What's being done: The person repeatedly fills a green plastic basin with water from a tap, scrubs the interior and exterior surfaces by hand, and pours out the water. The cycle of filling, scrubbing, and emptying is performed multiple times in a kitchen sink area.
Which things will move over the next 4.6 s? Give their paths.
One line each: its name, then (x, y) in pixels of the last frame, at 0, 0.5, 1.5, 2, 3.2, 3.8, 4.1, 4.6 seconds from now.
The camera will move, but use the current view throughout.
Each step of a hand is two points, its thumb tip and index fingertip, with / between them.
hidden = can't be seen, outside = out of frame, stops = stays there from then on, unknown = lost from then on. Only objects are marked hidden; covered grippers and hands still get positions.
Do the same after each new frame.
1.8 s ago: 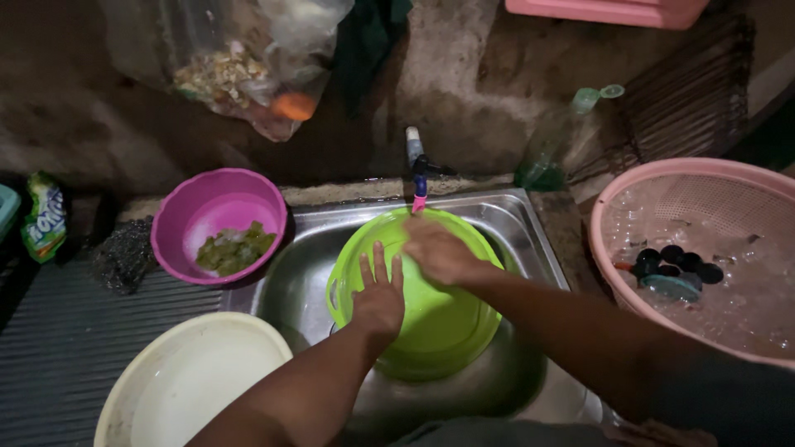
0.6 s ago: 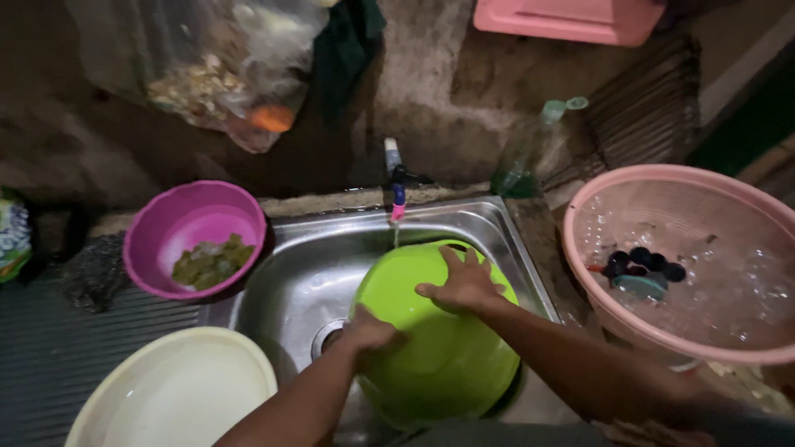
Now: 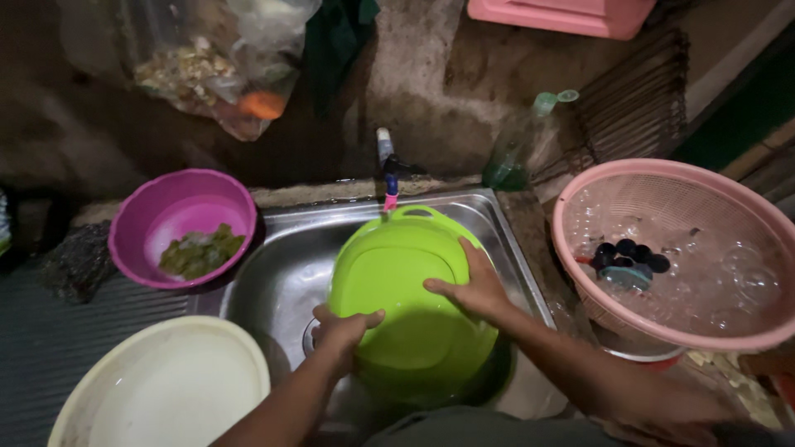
green plastic basin: (416, 304) (397, 292) (397, 291) (395, 293) (393, 288) stops
left hand: (381, 313)/(325, 309) (377, 323)/(324, 264) (387, 301)/(389, 261) (379, 309)/(382, 264) (376, 304)/(375, 262) (369, 313)/(369, 263) (373, 313)/(370, 265) (364, 293)/(315, 261)
right hand: (428, 286)/(464, 238) (428, 262)/(434, 219) (388, 225)/(401, 215) (393, 222)/(411, 227) (389, 228)/(408, 223) (383, 243)/(389, 214) (411, 269)/(437, 244) (427, 289)/(452, 272)

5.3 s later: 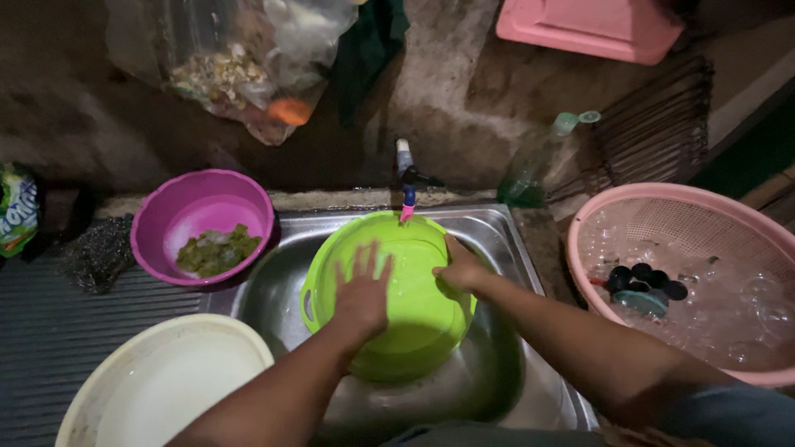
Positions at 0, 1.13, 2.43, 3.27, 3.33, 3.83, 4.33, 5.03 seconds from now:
left hand: (376, 314)/(380, 260) (387, 323)/(401, 267) (390, 314)/(395, 271) (385, 320)/(402, 266) (386, 322)/(400, 270) (384, 279)/(384, 219) (373, 294)/(322, 271) (382, 309)/(397, 262)
right hand: (433, 272)/(445, 235) (401, 229)/(416, 239) (365, 251)/(381, 240) (400, 231)/(421, 222) (395, 240)/(415, 230) (475, 280)/(461, 305) (422, 258)/(453, 246) (414, 235)/(433, 222)

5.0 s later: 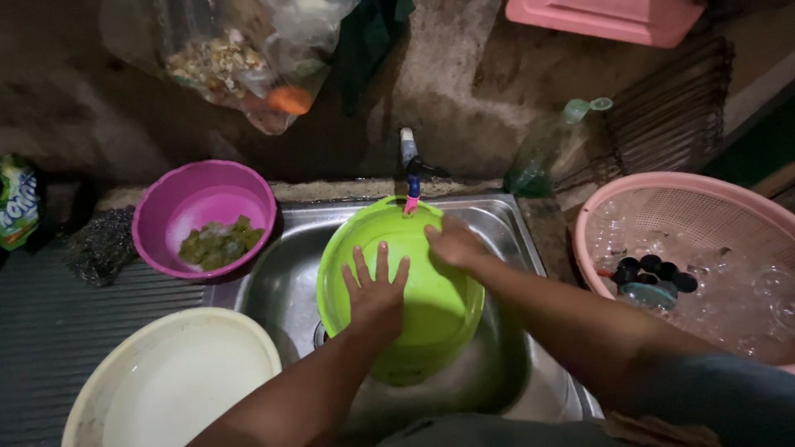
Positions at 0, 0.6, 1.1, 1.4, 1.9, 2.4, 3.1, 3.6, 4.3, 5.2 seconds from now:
green plastic basin: (401, 288) (392, 287) (390, 280) (392, 264) (402, 263) (405, 263) (388, 273) (386, 293) (409, 306) (415, 305)
left hand: (389, 305)/(405, 258) (391, 300)/(392, 263) (384, 318)/(345, 256) (362, 280)/(323, 280) (357, 276)/(331, 286) (353, 265)/(343, 285) (356, 250)/(315, 265) (322, 281)/(311, 308) (299, 291)/(340, 311) (320, 306)/(349, 321)
right hand: (422, 229)/(441, 217) (381, 247)/(388, 223) (430, 268)/(432, 236) (423, 239)/(423, 205) (396, 260)/(406, 218) (388, 298)/(371, 270) (434, 261)/(454, 243) (441, 318)/(479, 269) (471, 359)/(509, 289) (518, 330)/(517, 310)

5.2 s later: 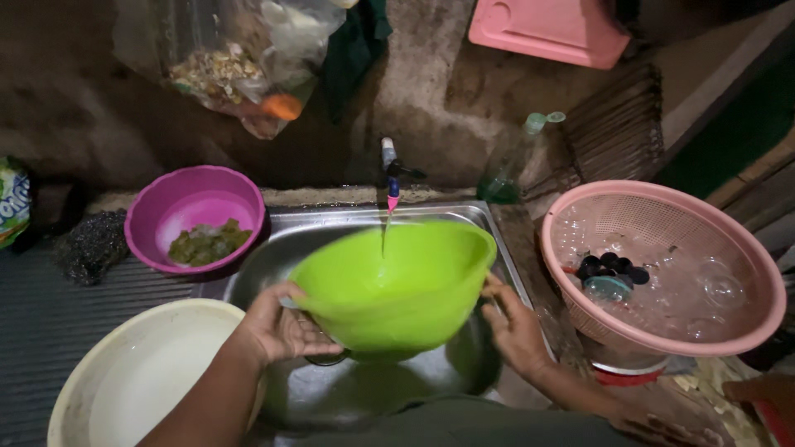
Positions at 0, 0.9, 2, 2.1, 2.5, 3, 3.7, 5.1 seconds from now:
green plastic basin: (393, 288) (395, 288) (385, 267) (385, 264) (383, 258) (385, 262) (387, 267) (372, 278)
left hand: (306, 290)/(332, 307) (318, 318)/(325, 320) (325, 311)/(340, 305) (328, 314)/(345, 299) (331, 316)/(343, 294) (338, 321)/(348, 294) (341, 322)/(349, 301) (268, 332)/(275, 312)
right hand: (484, 307)/(483, 290) (480, 277)/(480, 267) (479, 254)/(479, 231) (477, 247)/(476, 226) (472, 236)/(474, 219) (423, 177)/(425, 163) (414, 192)/(412, 173) (433, 210)/(439, 200)

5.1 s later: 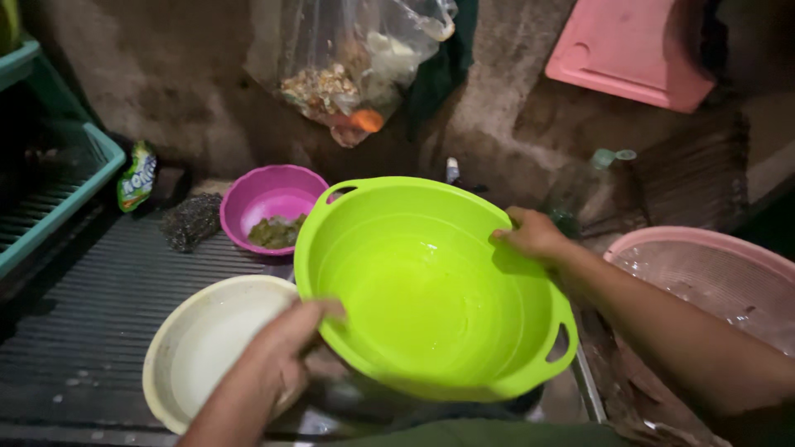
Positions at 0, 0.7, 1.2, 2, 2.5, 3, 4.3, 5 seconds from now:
green plastic basin: (431, 288) (467, 302) (501, 294) (491, 311) (495, 314) (494, 320) (474, 304) (474, 306)
left hand: (341, 314)/(343, 301) (365, 303)/(374, 286) (379, 282)/(395, 260) (377, 295)/(392, 276) (381, 295)/(397, 273) (377, 306)/(394, 281) (363, 336)/(365, 299) (357, 346)/(359, 306)
right hand: (495, 236)/(501, 228) (523, 234)/(535, 224) (412, 311)/(412, 265) (435, 306)/(447, 273) (432, 305)/(454, 277) (410, 338)/(420, 297) (400, 349)/(385, 310) (399, 328)/(399, 286)

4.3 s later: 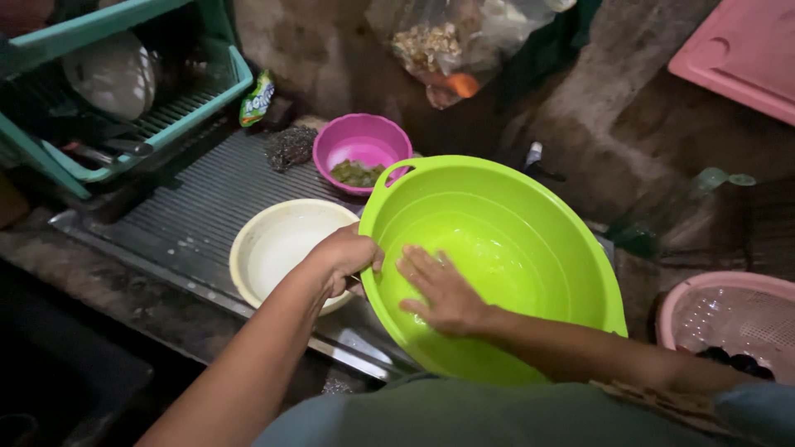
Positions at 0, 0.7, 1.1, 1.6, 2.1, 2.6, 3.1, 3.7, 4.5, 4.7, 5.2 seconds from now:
green plastic basin: (489, 271) (488, 271) (466, 261) (469, 260) (466, 265) (463, 263) (456, 261) (451, 260) (448, 267) stops
left hand: (377, 265)/(391, 239) (369, 271)/(382, 242) (351, 266)/(362, 235) (356, 266)/(365, 235) (353, 273)/(360, 241) (348, 277)/(355, 240) (342, 284)/(348, 244) (337, 283)/(340, 247) (335, 295)/(341, 261) stops
right hand: (414, 298)/(411, 261) (417, 278)/(430, 242) (400, 268)/(411, 234) (387, 290)/(389, 247) (400, 279)/(402, 243) (384, 290)/(381, 252) (392, 293)/(379, 260) (389, 305)/(399, 321) (404, 226)/(395, 233) (383, 265)/(376, 278) (394, 249)/(382, 264)

